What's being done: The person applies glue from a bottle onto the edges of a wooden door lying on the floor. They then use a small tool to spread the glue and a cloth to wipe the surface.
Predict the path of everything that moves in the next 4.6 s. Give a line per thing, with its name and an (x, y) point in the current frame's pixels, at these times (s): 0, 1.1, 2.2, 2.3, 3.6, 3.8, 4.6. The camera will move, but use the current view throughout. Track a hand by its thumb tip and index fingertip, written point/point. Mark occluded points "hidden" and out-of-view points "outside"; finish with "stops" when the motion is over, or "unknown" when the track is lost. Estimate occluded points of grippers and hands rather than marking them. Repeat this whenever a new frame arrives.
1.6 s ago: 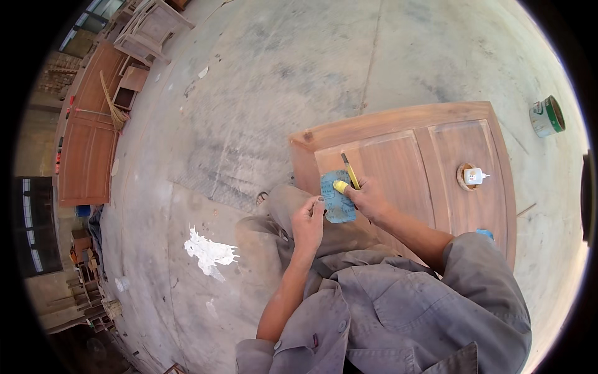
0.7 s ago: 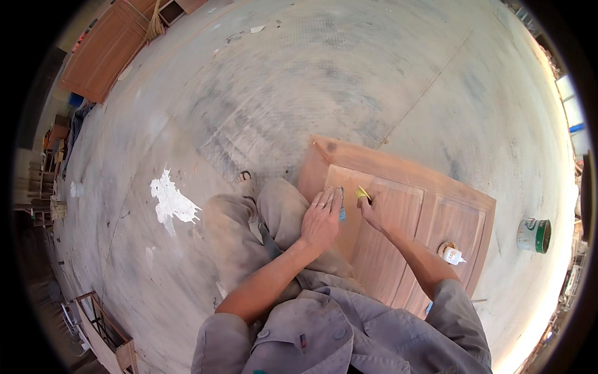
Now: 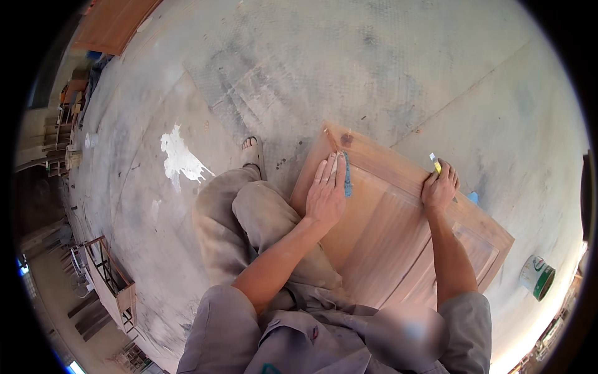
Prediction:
blue sandpaper piece: (346, 174) (343, 171) (336, 157) (334, 166) (336, 172) (333, 179) (334, 154)
left hand: (338, 185)/(339, 155) (336, 181)/(335, 151) (332, 163)/(329, 136) (332, 170)/(327, 143) (332, 172)/(333, 148) (331, 178)/(331, 156) (336, 155)/(345, 134)

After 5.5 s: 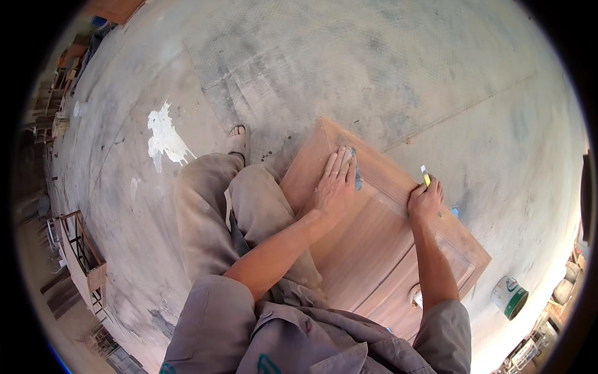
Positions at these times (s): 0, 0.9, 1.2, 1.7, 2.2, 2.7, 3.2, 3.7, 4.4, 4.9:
blue sandpaper piece: (356, 172) (336, 175) (334, 168) (332, 172) (334, 170) (333, 152) (339, 174) (340, 165) (335, 159) (337, 173)
left hand: (347, 171)/(346, 148) (328, 174)/(334, 154) (324, 168)/(331, 146) (321, 171)/(328, 150) (325, 170)/(330, 148) (323, 165)/(329, 139) (326, 185)/(331, 155) (329, 179)/(331, 147) (324, 168)/(331, 139) (326, 176)/(332, 145)

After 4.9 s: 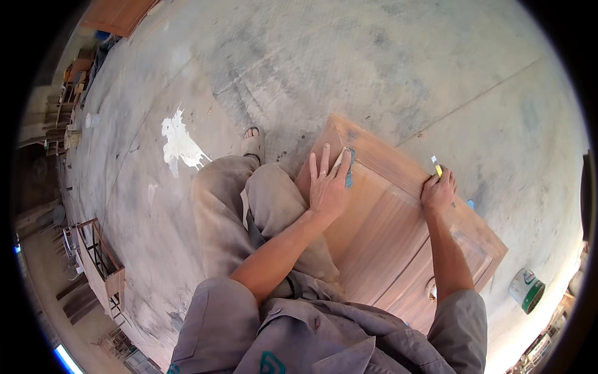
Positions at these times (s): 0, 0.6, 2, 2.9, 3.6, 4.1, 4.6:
blue sandpaper piece: (349, 168) (348, 157) (347, 152) (359, 173) (313, 149) (310, 137) (311, 137)
yellow-handled scraper blade: (437, 168) (438, 168) (439, 168) (438, 169) (442, 170) (376, 164) (368, 155)
left hand: (339, 172)/(342, 141) (337, 164)/(340, 133) (343, 156)/(337, 130) (347, 176)/(352, 151) (319, 152)/(310, 135) (311, 134)/(306, 134) (312, 135)/(307, 135)
right hand: (438, 175)/(441, 166) (438, 175)/(441, 165) (438, 176)/(441, 166) (437, 177)/(440, 168) (441, 177)/(444, 166) (382, 185)/(377, 151) (374, 180)/(363, 148)

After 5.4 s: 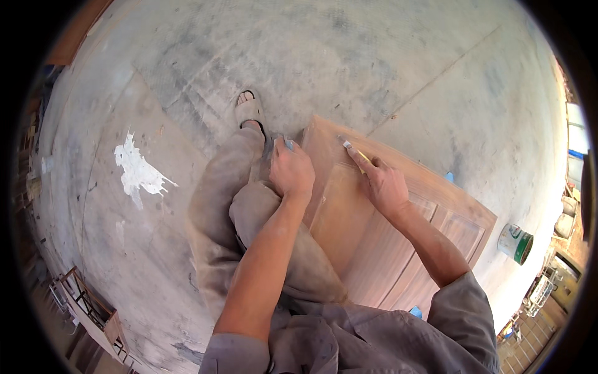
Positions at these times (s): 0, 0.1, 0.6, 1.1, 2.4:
yellow-handled scraper blade: (359, 153) (358, 152) (363, 159) (353, 143) (351, 153)

